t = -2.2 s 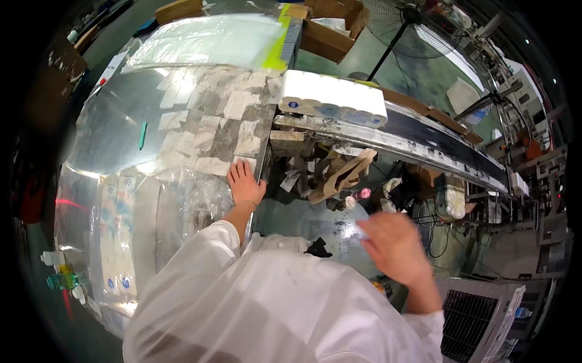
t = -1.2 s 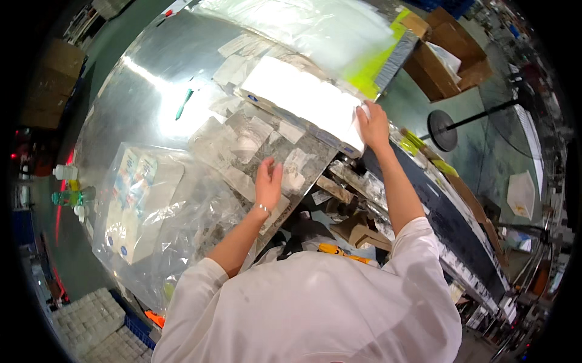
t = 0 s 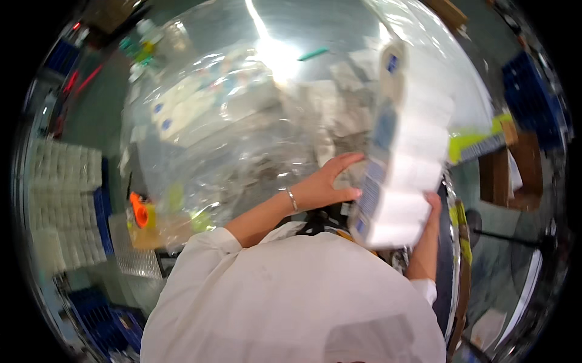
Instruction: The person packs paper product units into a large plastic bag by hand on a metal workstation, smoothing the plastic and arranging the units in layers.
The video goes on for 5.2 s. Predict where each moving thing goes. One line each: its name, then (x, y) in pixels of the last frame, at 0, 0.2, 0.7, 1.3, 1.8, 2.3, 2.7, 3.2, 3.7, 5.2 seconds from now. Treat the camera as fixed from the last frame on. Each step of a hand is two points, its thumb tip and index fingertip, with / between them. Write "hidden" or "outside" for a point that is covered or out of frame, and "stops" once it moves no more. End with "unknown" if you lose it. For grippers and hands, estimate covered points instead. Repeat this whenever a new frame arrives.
wrapped pack of paper rolls: (402, 150) (381, 178) (287, 217) (216, 206) (187, 187) (179, 133) (195, 110) (188, 59) (188, 48) (187, 58)
wrapped pack of paper rolls: hidden hidden hidden hidden hidden (410, 353) (410, 353) (410, 353) (410, 353) (378, 131)
large clear plastic bag: (227, 136) (227, 136) (227, 137) (171, 150) (204, 136) (206, 119) (177, 123) (193, 127) (198, 114) (204, 115)
left hand: (351, 192)/(349, 152) (256, 188)/(243, 155) (222, 202)/(222, 195) (178, 232)/(170, 227) (179, 180)/(199, 170) (168, 149)/(180, 143) (178, 105)/(189, 95) (204, 75)/(195, 51) (191, 67)/(187, 36) (333, 121)/(333, 124)
right hand: (418, 195)/(414, 186) (402, 207)/(398, 200) (329, 228)/(329, 228) (242, 197)/(241, 198) (201, 176)/(194, 129) (227, 94)/(240, 75) (215, 169)/(213, 160) (232, 179)/(228, 174) (236, 168)/(235, 162) (363, 162)/(380, 154)

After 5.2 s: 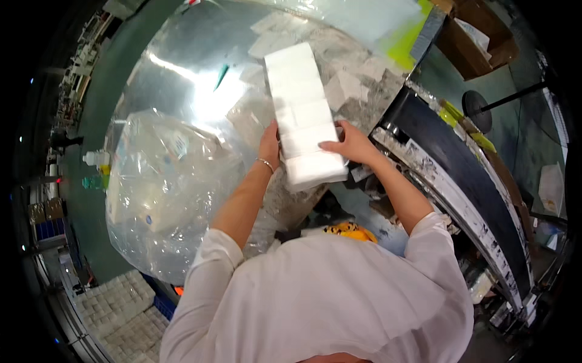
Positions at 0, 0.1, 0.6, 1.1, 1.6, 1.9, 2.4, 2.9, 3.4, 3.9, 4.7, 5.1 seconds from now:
wrapped pack of paper rolls: (305, 116) (306, 124) (269, 181) (181, 244) (128, 351) (135, 325) (105, 286) (143, 293) (112, 275) (152, 275) (135, 192) (143, 182)
large clear plastic bag: (177, 191) (177, 191) (177, 191) (177, 191) (165, 210) (154, 249) (154, 249) (154, 249) (135, 248) (147, 248) (170, 216) (180, 210)
left hand: (275, 129)/(282, 129) (278, 128)/(289, 131) (277, 168)/(278, 157) (189, 270)/(160, 281) (147, 277)/(141, 266) (153, 281)/(140, 272) (130, 279)/(133, 272) (188, 270)/(169, 264) (128, 267)/(140, 264) (134, 293)/(141, 290) (195, 298)/(198, 303) (156, 279)/(145, 270)
right hand: (326, 143)/(341, 123) (327, 149)/(339, 133) (311, 135)/(304, 140) (289, 212)/(269, 169) (169, 298)/(140, 270) (172, 231)/(141, 224) (167, 273)/(138, 259) (180, 229)/(150, 212) (160, 243)/(148, 217) (165, 219)/(134, 222) (176, 166)/(156, 149) (222, 129)/(231, 103)

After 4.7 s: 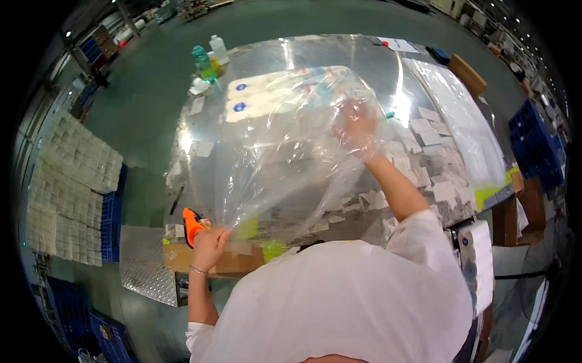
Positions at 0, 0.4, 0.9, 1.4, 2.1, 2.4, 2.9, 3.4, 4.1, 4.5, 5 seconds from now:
wrapped pack of paper rolls: (287, 80) (287, 80) (292, 98) (294, 79) (288, 71) stops
wrapped pack of paper rolls: (293, 102) (303, 105) (299, 127) (299, 104) (291, 91) stops
wrapped pack of paper rolls: (476, 265) (476, 265) (476, 265) (476, 265) (469, 184) (456, 186) (468, 198) (486, 202) (427, 234) (392, 255) (247, 203)
wrapped pack of paper rolls: (291, 145) (291, 145) (301, 156) (301, 141) (290, 136) (290, 136) (290, 136) (290, 136) (290, 136) hidden hidden
large clear plastic bag: (291, 150) (305, 156) (298, 162) (300, 150) (284, 139) (297, 144) (297, 144) (297, 144) (289, 156) (270, 202) (299, 131)
left hand: (230, 233)/(222, 240) (212, 178)/(200, 159) (265, 173)/(258, 172) (266, 158)/(259, 157) (223, 186)/(217, 177) (383, 179)/(382, 163) (428, 199)/(418, 199) (290, 223)/(290, 198) (285, 232)/(282, 219) (282, 221)/(281, 225) (198, 142)/(209, 147)
right hand: (338, 128)/(345, 102) (417, 148)/(424, 141) (348, 174)/(351, 172) (341, 163)/(344, 162) (477, 202)/(485, 205) (432, 200)/(433, 207) (449, 197)/(433, 191) (485, 208)/(476, 189) (443, 189)/(449, 159) (360, 190)/(369, 166) (290, 197)/(303, 155)

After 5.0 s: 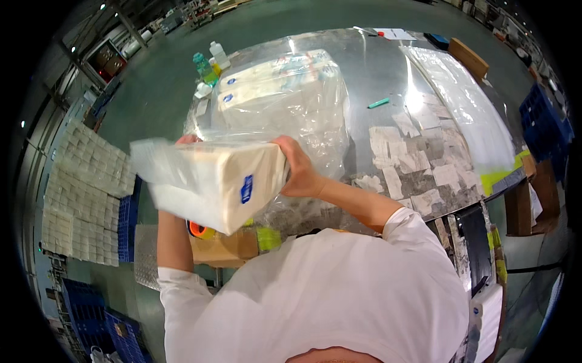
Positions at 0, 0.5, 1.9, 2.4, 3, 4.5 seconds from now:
wrapped pack of paper rolls: (218, 181) (293, 137) (288, 140) stops
wrapped pack of paper rolls: (485, 322) (485, 322) (463, 153) (484, 152) (467, 184) (260, 131)
large clear plastic bag: (286, 123) (283, 140) (289, 136) (289, 136) (289, 136) (273, 135)
left hand: (186, 137)/(196, 140) (236, 203)/(238, 203) (402, 171)/(391, 170) (400, 181)/(403, 175) (391, 244)/(409, 199) (190, 190)/(188, 193)
right hand: (270, 181)/(274, 139) (297, 142)/(285, 119) (427, 183)/(424, 197) (438, 177)/(422, 175) (492, 210)/(483, 195) (294, 135)/(274, 109)

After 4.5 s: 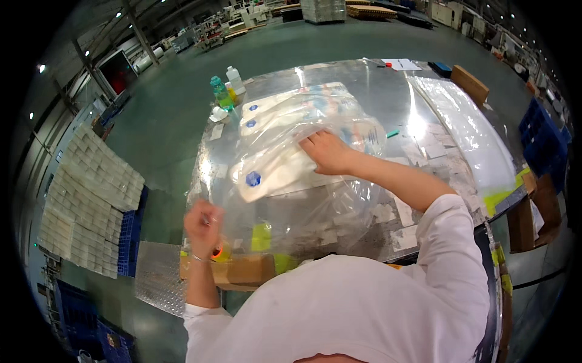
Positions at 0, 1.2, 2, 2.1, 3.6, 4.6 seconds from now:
wrapped pack of paper rolls: (294, 97) (299, 96) (286, 94) (278, 94) (291, 92) (291, 92)
wrapped pack of paper rolls: (296, 112) (303, 111) (290, 110) (281, 110) (296, 105) (296, 105)
wrapped pack of paper rolls: (305, 181) (309, 176) (309, 168) (305, 170) (311, 164) (311, 164)
wrapped pack of paper rolls: (305, 159) (311, 130) (302, 129) (294, 130) (303, 125) (303, 125)
wrapped pack of paper rolls: hidden (505, 293) (505, 293) (505, 293) (440, 194) (449, 174)
large clear plastic bag: (300, 163) (309, 169) (304, 163) (298, 162) (310, 173) (310, 173)
left hand: (219, 210)/(216, 213) (271, 182)/(255, 176) (268, 197)/(265, 197) (265, 201)/(262, 201) (408, 217)/(406, 204) (300, 230)/(292, 214)
right hand: (317, 164)/(300, 139) (350, 177)/(360, 172) (365, 193)/(369, 190) (366, 198)/(370, 197) (438, 204)/(431, 203) (462, 209)/(456, 188)

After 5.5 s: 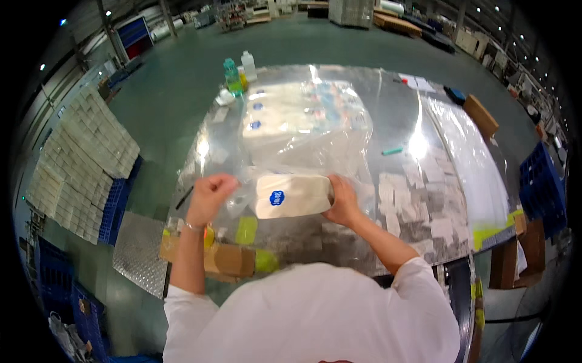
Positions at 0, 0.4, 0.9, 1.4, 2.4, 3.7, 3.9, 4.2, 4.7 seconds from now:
wrapped pack of paper rolls: (293, 195) (304, 174) (301, 180) (308, 177) stops
large clear plastic bag: (307, 154) (303, 160) (301, 170) (311, 166) (292, 169) stops
orange tape dispenser: (207, 236) (207, 236) (207, 236) (207, 236) (170, 219) (167, 228) stops
left hand: (233, 187)/(235, 189) (270, 226)/(268, 225) (269, 243)/(267, 244) (273, 237)/(270, 237) (176, 231)/(174, 234) (231, 244)/(217, 242) (231, 245)/(218, 243) unknown
right hand: (320, 206)/(325, 178) (314, 192)/(313, 171) (299, 181)/(301, 165) (391, 237)/(398, 225) (411, 244)/(415, 247) (351, 205)/(358, 201) (351, 205)/(359, 202) (354, 209)/(362, 206) (359, 216)/(367, 214)

